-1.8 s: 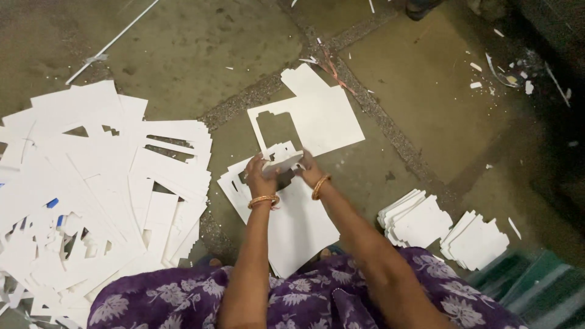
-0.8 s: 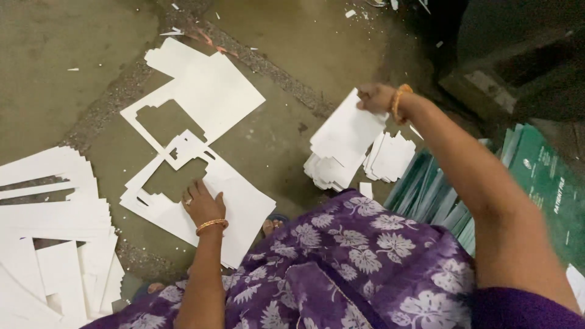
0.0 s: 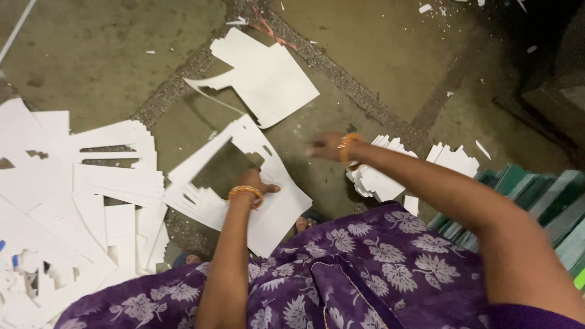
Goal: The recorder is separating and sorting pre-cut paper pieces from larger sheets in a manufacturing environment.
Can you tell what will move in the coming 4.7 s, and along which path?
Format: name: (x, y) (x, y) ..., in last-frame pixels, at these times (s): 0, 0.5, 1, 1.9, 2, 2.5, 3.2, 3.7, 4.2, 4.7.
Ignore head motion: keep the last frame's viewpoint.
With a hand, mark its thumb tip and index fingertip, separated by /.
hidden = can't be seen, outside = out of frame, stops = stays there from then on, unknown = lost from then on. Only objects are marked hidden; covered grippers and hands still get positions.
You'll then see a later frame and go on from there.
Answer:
stack of white die-cut sheets: (245, 183) (252, 189) (252, 181) (228, 159) (227, 162) (265, 200) (229, 190) (211, 192) (221, 192) (237, 181)
bunch of white die-cut carton blanks: hidden hidden hidden hidden hidden (245, 182) (242, 171) (232, 164) (229, 149) (227, 126)
left hand: (277, 190)/(258, 178) (276, 194)/(266, 190) (279, 187)/(273, 174) (249, 162)/(244, 153) (246, 162)/(241, 154) (233, 174)/(236, 157) (237, 167)/(234, 158) (229, 156)/(224, 151) (219, 150)/(182, 137) (237, 183)/(220, 177)
right hand: (309, 154)/(311, 140) (262, 157)/(274, 155) (266, 145)/(277, 156) (260, 134)/(267, 136) (254, 131)/(267, 135) (248, 110)/(274, 131) (266, 105)/(283, 125) (241, 144)/(239, 125) (234, 146)/(231, 142) (241, 119)/(238, 115)

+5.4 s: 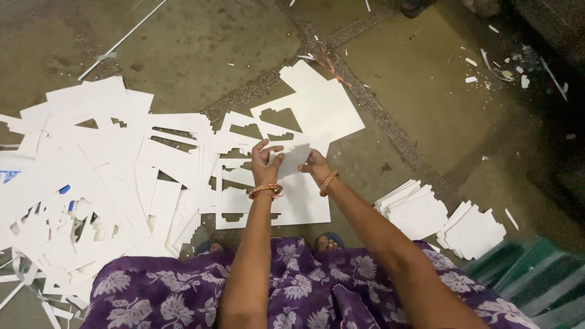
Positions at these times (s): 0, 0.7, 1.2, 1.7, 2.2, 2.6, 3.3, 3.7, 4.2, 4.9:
stack of white die-cut sheets: (272, 186) (272, 186) (272, 186) (280, 174) (298, 119) (178, 11) (92, 185) stops
bunch of white die-cut carton blanks: (290, 157) (310, 137) (437, 175) (443, 217) stops
white die-cut sheet with window: (310, 115) (310, 115) (310, 115) (310, 115) (310, 115) (310, 115) (319, 126) (315, 117) (312, 93) (290, 121)
left hand: (283, 156)/(269, 141) (297, 178)/(272, 157) (281, 211)/(283, 172) (289, 212)/(284, 183) (299, 161)/(300, 143) (163, 112)/(159, 69) (182, 218)/(183, 201) (184, 223)/(181, 211) (267, 162)/(265, 114) (265, 121)/(272, 123)
right hand: (299, 167)/(298, 151) (327, 139)/(330, 131) (456, 179)/(455, 181) (451, 243)/(446, 238) (443, 187)/(453, 185) (415, 154)/(418, 147) (349, 138)/(374, 132) (352, 140)/(368, 136) (341, 95)/(338, 98) (343, 100)/(351, 102)

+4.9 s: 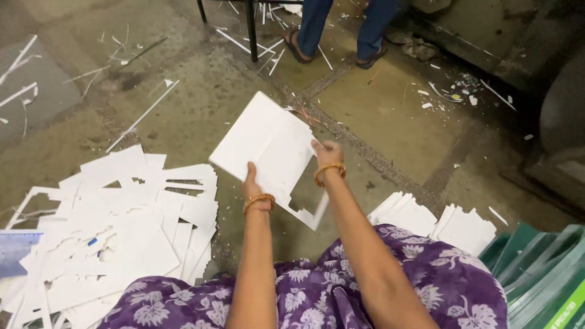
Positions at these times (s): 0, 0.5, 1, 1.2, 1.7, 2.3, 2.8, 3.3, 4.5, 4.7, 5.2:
white die-cut sheet with window: (271, 157) (279, 158) (269, 148) (238, 152) (186, 163) (172, 212) stops
bunch of white die-cut carton blanks: hidden hidden (297, 171) (290, 195) (304, 170) (291, 171) (292, 176) (289, 173) (289, 151) stops
left hand: (253, 162)/(260, 165) (250, 169)/(260, 164) (233, 172)/(250, 188) (218, 173)/(237, 186) (156, 214)/(183, 192) (217, 182)/(230, 174) (258, 158)/(275, 155) (267, 156)/(274, 154) (305, 150)/(251, 135) (306, 152)/(272, 134) (298, 150)/(285, 147)
right hand: (313, 139)/(321, 140) (295, 167)/(287, 165) (300, 165)/(293, 164) (293, 188)/(284, 184) (309, 154)/(303, 146) (293, 162)/(290, 157) (296, 153)/(288, 154) (294, 149)/(286, 151) (314, 119)/(297, 123) (311, 123)/(289, 130) (304, 127)/(288, 142)

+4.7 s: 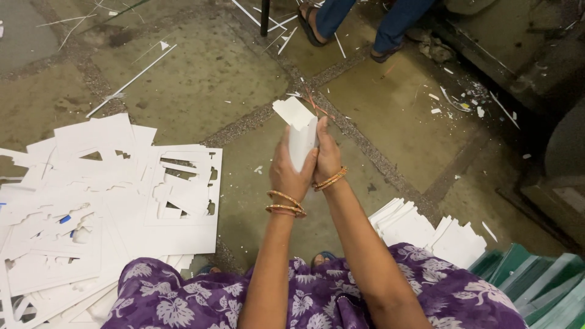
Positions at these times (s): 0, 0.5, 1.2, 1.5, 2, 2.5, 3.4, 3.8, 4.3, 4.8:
bunch of white die-cut carton blanks: (303, 148) (299, 150) (267, 158) (267, 163) (276, 144) (271, 142) (256, 153) (296, 146) (285, 149) (291, 145)
left hand: (317, 151)/(282, 126) (308, 148)/(293, 143) (249, 148)/(258, 141) (234, 154)/(257, 150) (247, 153)/(268, 135) (244, 147)/(261, 130) (245, 155)/(254, 148) (264, 153)/(283, 144) (265, 153)/(273, 150) (262, 148)/(276, 142)
right hand: (326, 121)/(300, 124) (317, 124)/(297, 138) (283, 148)/(284, 145) (270, 158)/(274, 143) (296, 133)/(303, 131) (290, 135)/(297, 135) (265, 169)/(275, 146) (293, 148)/(299, 137) (286, 151)/(289, 143) (304, 134)/(301, 130)

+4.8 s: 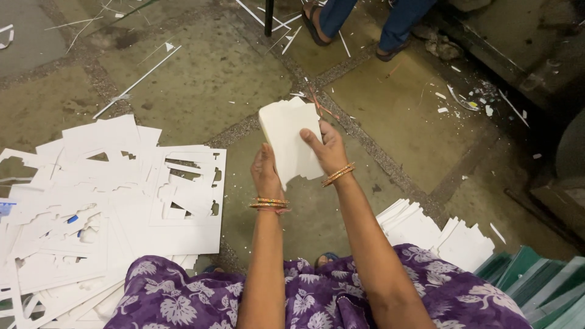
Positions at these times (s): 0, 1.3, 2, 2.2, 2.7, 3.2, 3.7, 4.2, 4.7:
bunch of white die-cut carton blanks: (292, 142) (317, 142) (293, 166) (292, 166) (301, 140) (281, 120) (285, 155) (286, 133) (400, 144)
left hand: (263, 146)/(277, 139) (243, 155)/(243, 137) (268, 142)/(269, 147) (268, 143)/(270, 148) (252, 144)/(251, 126) (282, 144)/(273, 123) (262, 153)/(248, 132) (283, 165)/(295, 154) (332, 168)/(318, 142)
right hand: (304, 131)/(302, 126) (335, 119)/(327, 114) (311, 133)/(298, 131) (312, 133)/(296, 130) (339, 114)/(335, 106) (287, 137)/(282, 129) (302, 134)/(314, 113) (334, 125)/(306, 138) (410, 147)/(410, 142)

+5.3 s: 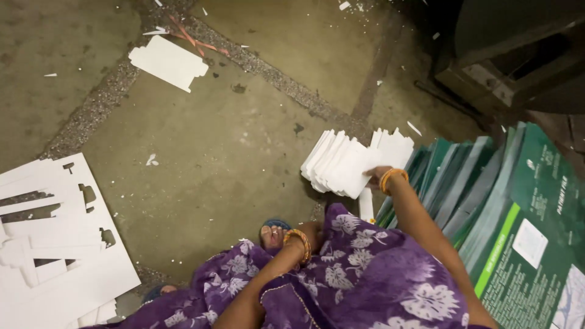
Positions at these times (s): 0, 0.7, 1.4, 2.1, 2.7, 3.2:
bunch of white die-cut carton blanks: (349, 167) (342, 173) (345, 180) stops
small white die-cut carton blank: (168, 63) (168, 63) (168, 63) (134, 64) (123, 114) (200, 188)
left hand: (325, 235)/(323, 233) (308, 214)/(301, 202) (288, 191)/(280, 183) (251, 171)/(246, 163) (197, 152)/(220, 142) (248, 152)/(248, 140)
right hand: (363, 173)/(365, 179) (345, 173)/(359, 181) (231, 111)/(239, 94) (193, 98)/(205, 63) (239, 116)/(226, 111) (311, 110)/(301, 99)

